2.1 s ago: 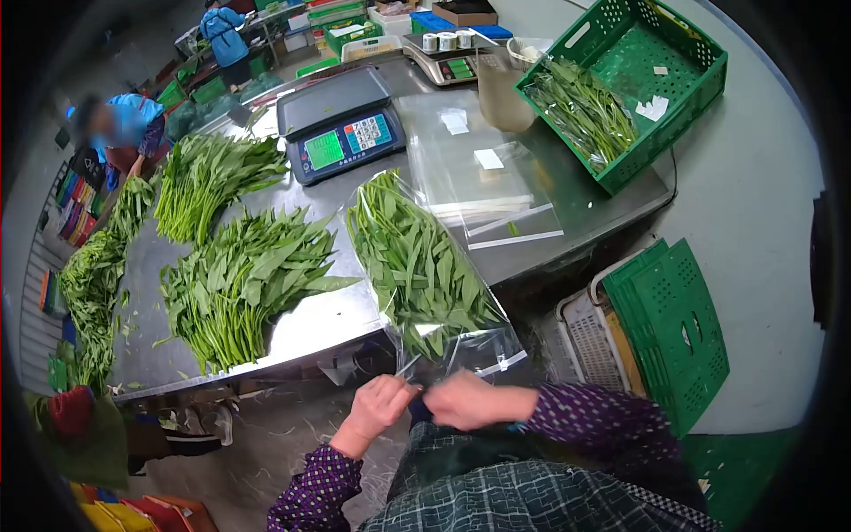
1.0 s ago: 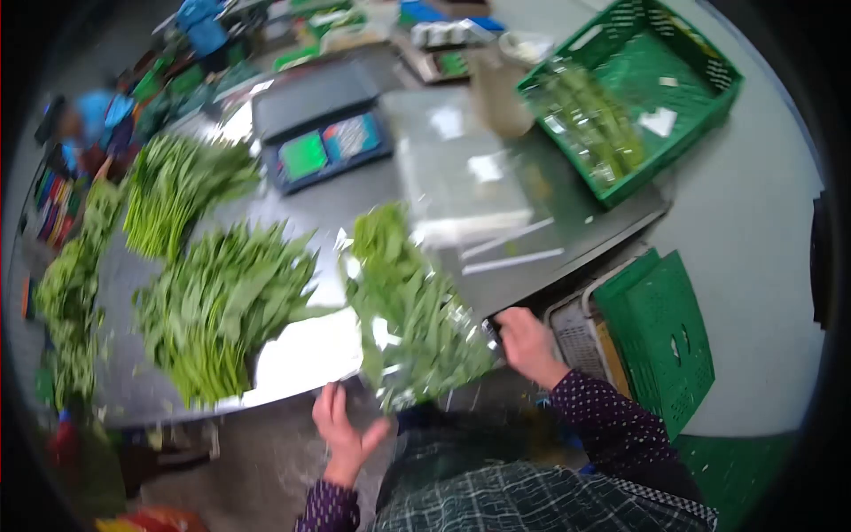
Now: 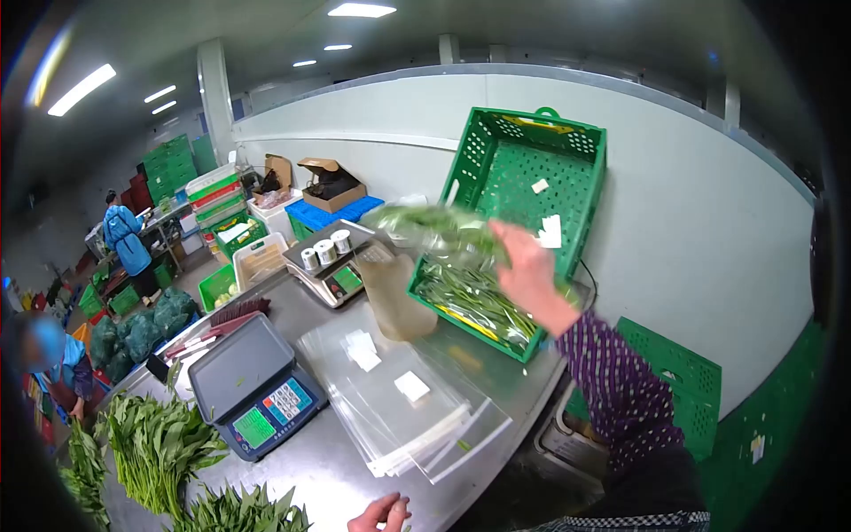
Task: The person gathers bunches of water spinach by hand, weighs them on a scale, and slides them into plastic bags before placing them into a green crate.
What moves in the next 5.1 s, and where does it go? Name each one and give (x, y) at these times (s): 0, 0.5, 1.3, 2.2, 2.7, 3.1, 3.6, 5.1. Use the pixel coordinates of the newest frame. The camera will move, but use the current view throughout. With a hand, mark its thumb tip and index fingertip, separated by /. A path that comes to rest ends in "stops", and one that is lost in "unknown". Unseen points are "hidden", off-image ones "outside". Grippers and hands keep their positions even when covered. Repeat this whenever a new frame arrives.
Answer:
bagged water spinach: (449, 234) (483, 272) stops
large bunch of water spinach: hidden hidden outside outside (231, 526) (268, 531) outside outside
left hand: (402, 506)/(399, 493) (379, 471)/(377, 468) outside outside outside outside outside outside
right hand: (503, 267)/(492, 231) (410, 305)/(416, 277) outside outside outside outside outside outside

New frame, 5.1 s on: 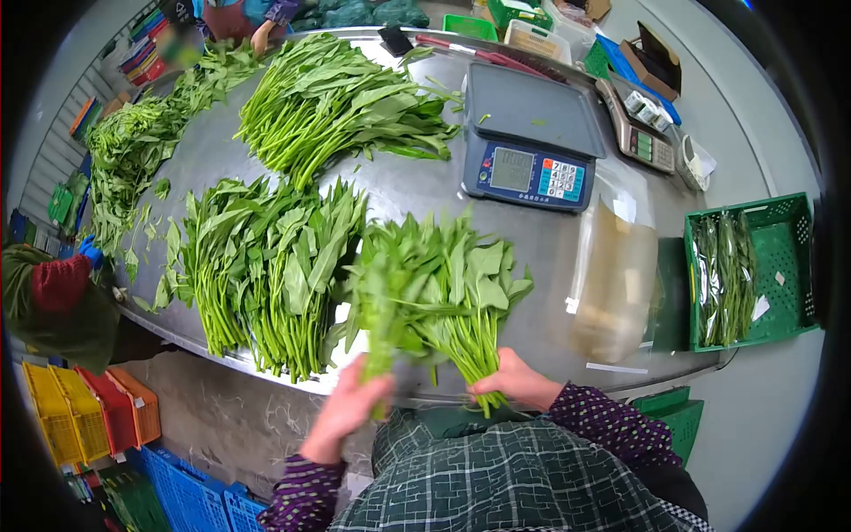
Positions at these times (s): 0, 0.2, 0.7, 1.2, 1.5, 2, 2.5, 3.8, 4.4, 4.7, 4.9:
large bunch of water spinach: (455, 295) (480, 307) (556, 36) (530, 100) stops
small bunch of water spinach: (386, 299) (234, 251) (297, 250) (350, 233) (393, 235) (441, 297) (455, 313) (398, 257) (407, 271) (451, 261) (451, 261)
beige flexible plastic sheet: (616, 283) (616, 283) (616, 283) (616, 283) (616, 283) (616, 283) (616, 283) (616, 283) (578, 301) (524, 302) (524, 302)
single water spinach stalk: hidden hidden (502, 282) (502, 282) (497, 284) (465, 308) (479, 321) hidden hidden hidden hidden
left hand: (381, 376)/(378, 360) (240, 329)/(248, 316) (335, 333)/(321, 319) (408, 311)/(382, 291) (425, 336)/(413, 319) (461, 378)/(459, 360) (465, 384)/(469, 372) (458, 330)/(455, 325) (411, 346)/(383, 329) (508, 115)/(485, 132) (523, 92)/(507, 117)
right hand: (474, 391)/(469, 375) (538, 377)/(525, 352) (567, 104)/(566, 92) (500, 302)/(514, 303) (468, 333)/(476, 339) (451, 362)/(453, 363) (472, 370)/(473, 377) (465, 346)/(467, 336) (552, 311)/(554, 305) (602, 141)/(593, 162) (565, 109)/(560, 130)

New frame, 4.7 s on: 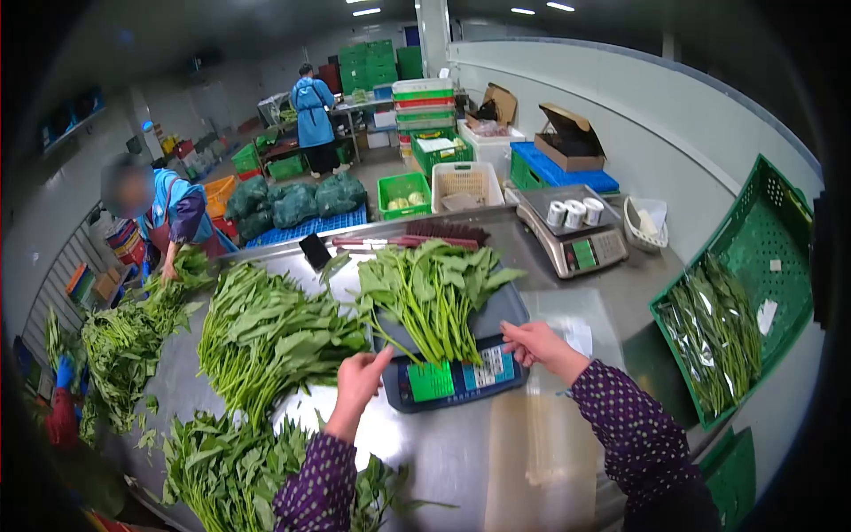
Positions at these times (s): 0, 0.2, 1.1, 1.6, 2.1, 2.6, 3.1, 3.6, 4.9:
large bunch of water spinach: (432, 295) (435, 295) (546, 488) (548, 489) (553, 486) (549, 491) (541, 483) (541, 480) (546, 474)
small leafy sprig: hidden hidden hidden hidden hidden hidden (512, 408) (582, 325) (521, 259)
left hand: (390, 349)/(381, 365) (410, 304)/(408, 330) (502, 465)/(519, 443) (494, 446)/(491, 446) (481, 460)/(473, 456) (505, 490)/(491, 473) (553, 490)/(524, 468) (546, 496)/(528, 472) (572, 494)/(571, 485)
right hand: (502, 325)/(505, 345) (458, 302)/(464, 322) (579, 439)/(559, 428) (537, 419)/(535, 398) (575, 444)/(574, 433) (541, 464)/(533, 460) (536, 425)/(533, 426) (567, 350)/(566, 355) (534, 260)/(542, 257)

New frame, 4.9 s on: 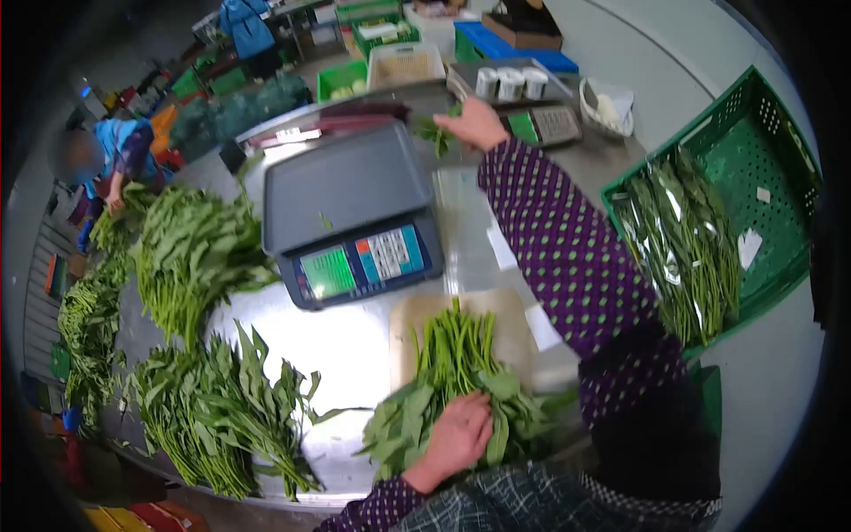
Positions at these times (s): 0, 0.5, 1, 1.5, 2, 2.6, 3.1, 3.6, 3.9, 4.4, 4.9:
large bunch of water spinach: (455, 392) (461, 415) (452, 422) (459, 420) (464, 402) (452, 404) (445, 414) (502, 435) (565, 468) (586, 485) (581, 485)
beige flexible plastic sheet: (461, 366) (459, 367) (448, 362) (459, 355) (459, 355) (453, 351) (444, 366) (472, 385) (552, 442) (569, 460) (562, 459)
clear plastic bag: (499, 259) (499, 259) (499, 259) (499, 259) (499, 259) (499, 259) (499, 259) (499, 259) (499, 259) (499, 259) (509, 280)
small leafy sprig: (436, 132) (443, 157) stops
left hand: (488, 420)/(486, 410) (403, 370)/(391, 371) (411, 366)/(418, 356) (446, 369)/(411, 335) (473, 371)/(454, 334) (385, 342)/(382, 347) (391, 360)/(394, 374) (508, 427)/(447, 384) (544, 467)/(528, 424) (515, 398)/(526, 375) (517, 403)/(521, 393)
right hand: (436, 128)/(452, 125) (522, 324)/(510, 338) (482, 343)/(492, 332) (463, 436)/(476, 431) (471, 430)/(476, 432) (532, 292)/(530, 301) (491, 340)/(485, 335) (462, 411)/(508, 336) (554, 455)/(590, 406) (573, 475)/(615, 439) (566, 476)/(611, 439)

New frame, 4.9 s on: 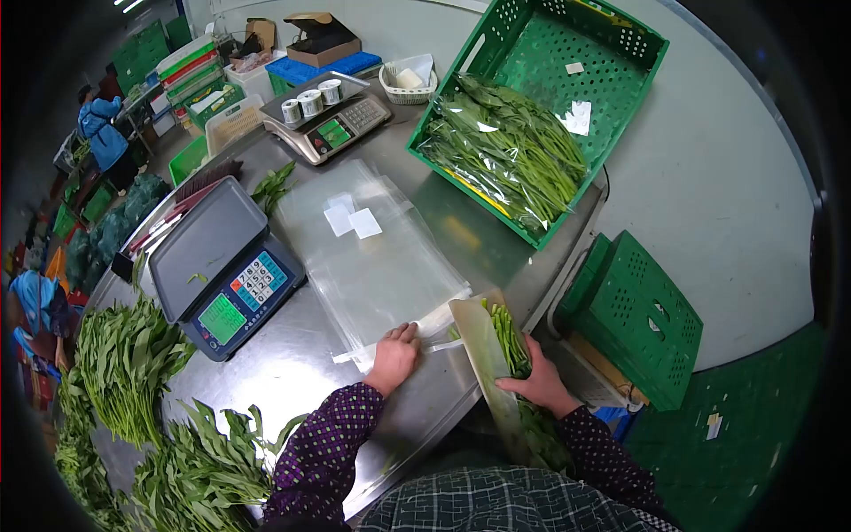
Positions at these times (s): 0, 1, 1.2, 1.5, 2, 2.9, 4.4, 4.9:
large bunch of water spinach: (524, 386) (469, 420) (437, 414) (413, 423) (399, 423) (380, 389) (376, 418) (396, 445)
beige flexible plastic sheet: (495, 375) (440, 388) (414, 383) (408, 385) (390, 356) (406, 319) (391, 156) (391, 156)
clear plastic bag: (372, 259) (370, 272) (372, 276) (375, 326) (388, 400) (388, 399) (396, 433) (407, 451)
left hand: (419, 349)/(418, 338) (393, 374)/(383, 358) (384, 388)/(379, 379) (370, 429)/(372, 422) (369, 471)/(358, 446) (391, 452)/(383, 458) outside (457, 531)/(457, 529)
right hand: (500, 384)/(525, 333) (430, 395)/(462, 348) (428, 375)/(445, 352) (440, 400)/(434, 387) (446, 454)/(453, 454) (387, 461)/(422, 437) (540, 446)/(526, 447) (477, 529)/(474, 522)

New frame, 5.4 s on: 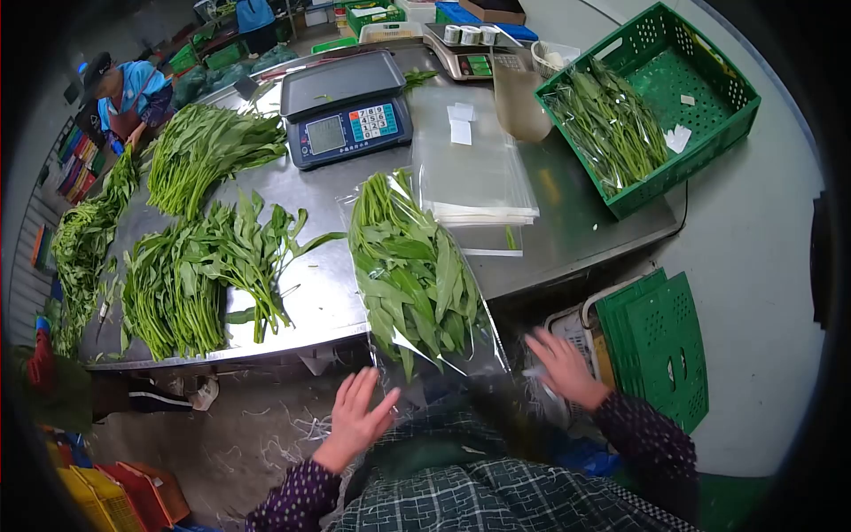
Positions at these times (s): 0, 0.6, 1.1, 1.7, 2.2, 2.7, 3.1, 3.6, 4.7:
large bunch of water spinach: (412, 273) (404, 267) (403, 265) (410, 262) (502, 125) (625, 103) (639, 98) (632, 111) (632, 111)
clear plastic bag: (419, 286) (407, 279) (403, 268) (412, 266) (498, 125) (625, 103) (639, 98) (632, 111) (632, 111)
left hand: (396, 411)/(398, 391) (361, 369)/(370, 365) (341, 328)/(360, 350) (366, 347)/(366, 316) (518, 197)/(514, 170) (473, 209)/(459, 206) (619, 157)/(625, 123) (578, 206)/(580, 185) (243, 313)/(246, 313)
right hand: (546, 381)/(532, 354) (484, 347)/(473, 341) (461, 353)/(477, 316) (470, 252)/(464, 252) (562, 160)/(577, 133) (637, 119)/(646, 99) (654, 112)/(660, 95) (556, 97)/(568, 85) (274, 308)/(280, 299)

